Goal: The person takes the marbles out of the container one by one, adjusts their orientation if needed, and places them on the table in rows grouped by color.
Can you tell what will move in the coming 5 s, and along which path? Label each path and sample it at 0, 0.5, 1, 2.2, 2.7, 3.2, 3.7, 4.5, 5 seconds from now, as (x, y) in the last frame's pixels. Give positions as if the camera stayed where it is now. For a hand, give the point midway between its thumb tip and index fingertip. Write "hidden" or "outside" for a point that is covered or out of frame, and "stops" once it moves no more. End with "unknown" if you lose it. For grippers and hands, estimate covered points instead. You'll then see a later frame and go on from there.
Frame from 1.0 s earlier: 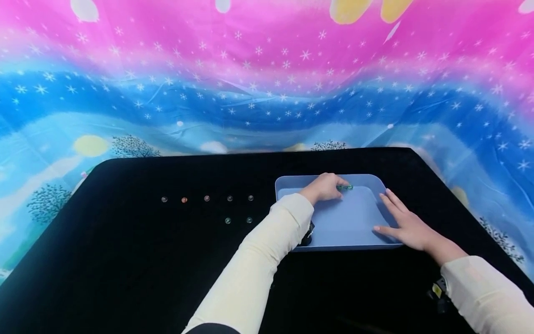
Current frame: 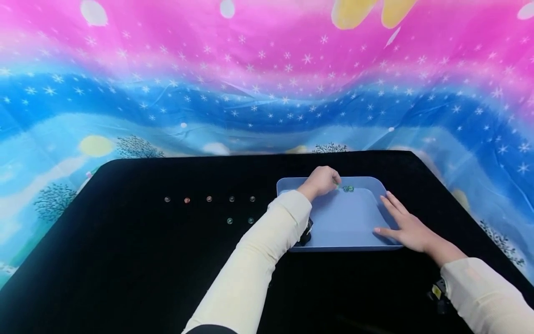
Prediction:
bright green glass marble: (338, 186) (343, 177) (341, 187) (251, 220) (216, 218) (203, 219) stops
left hand: (342, 185) (350, 178) (347, 189) (254, 220) (221, 217) (206, 220) stops

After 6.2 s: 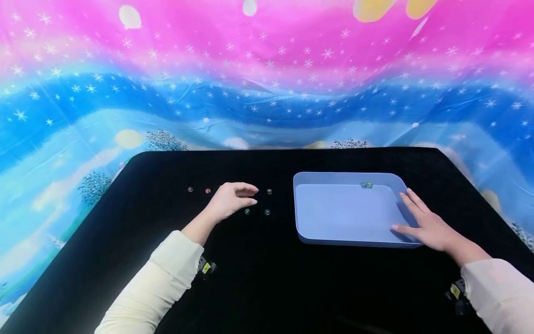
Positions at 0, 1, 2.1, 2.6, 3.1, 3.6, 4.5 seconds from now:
left hand: (259, 196) (314, 190) (347, 182) (361, 180) (372, 179) (371, 182) (375, 187)

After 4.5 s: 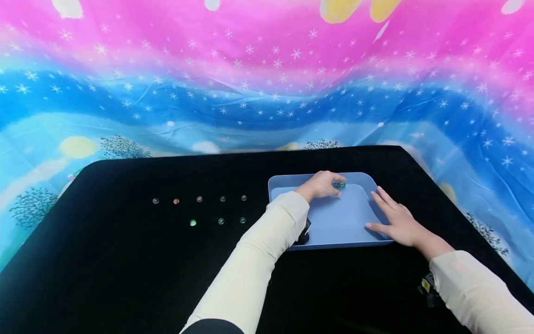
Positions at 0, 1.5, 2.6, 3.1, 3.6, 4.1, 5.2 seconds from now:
dark teal glass marble: (337, 185) (332, 189) (330, 190) (329, 188) (328, 180) (325, 179) (303, 203)
left hand: (348, 187) (337, 190) (334, 190) (334, 188) (337, 187) (336, 186) (307, 204)

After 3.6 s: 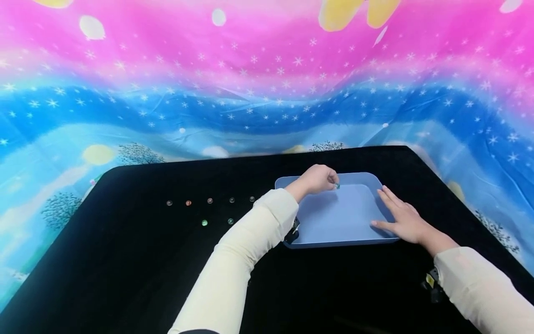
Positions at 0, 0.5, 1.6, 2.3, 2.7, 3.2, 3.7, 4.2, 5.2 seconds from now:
dark teal glass marble: (331, 180) (327, 179) (305, 201) (280, 207) (267, 213) (249, 216) (226, 218) (203, 218) (183, 221)
left hand: (340, 187) (339, 186) (310, 202) (285, 210) (272, 214) (253, 216) (230, 218) (207, 219) (185, 222)

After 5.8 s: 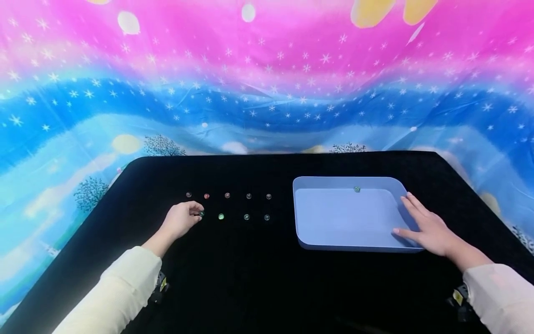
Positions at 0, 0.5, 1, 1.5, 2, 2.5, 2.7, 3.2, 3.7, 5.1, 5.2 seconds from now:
left hand: (203, 214) (204, 214) (204, 213) (205, 204) (235, 201) (263, 201) (269, 201) (289, 196) (311, 185) (365, 169) (367, 169)

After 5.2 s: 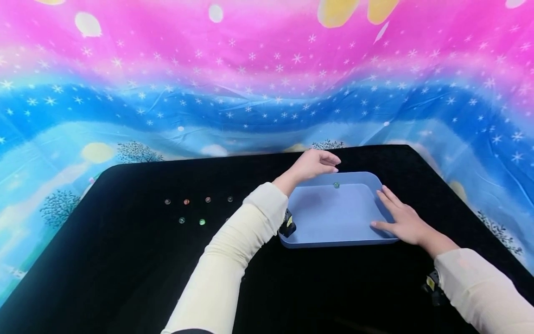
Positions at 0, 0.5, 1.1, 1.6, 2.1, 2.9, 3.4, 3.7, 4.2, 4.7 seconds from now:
green glass marble: (336, 185) (336, 185) (336, 185) (336, 184) (333, 184) (342, 167) (337, 176) (328, 181) (303, 189) (266, 193)
left hand: (343, 166) (349, 171) (349, 185) (345, 188) (340, 189) (352, 173) (345, 177) (335, 182) (308, 191) (272, 195)

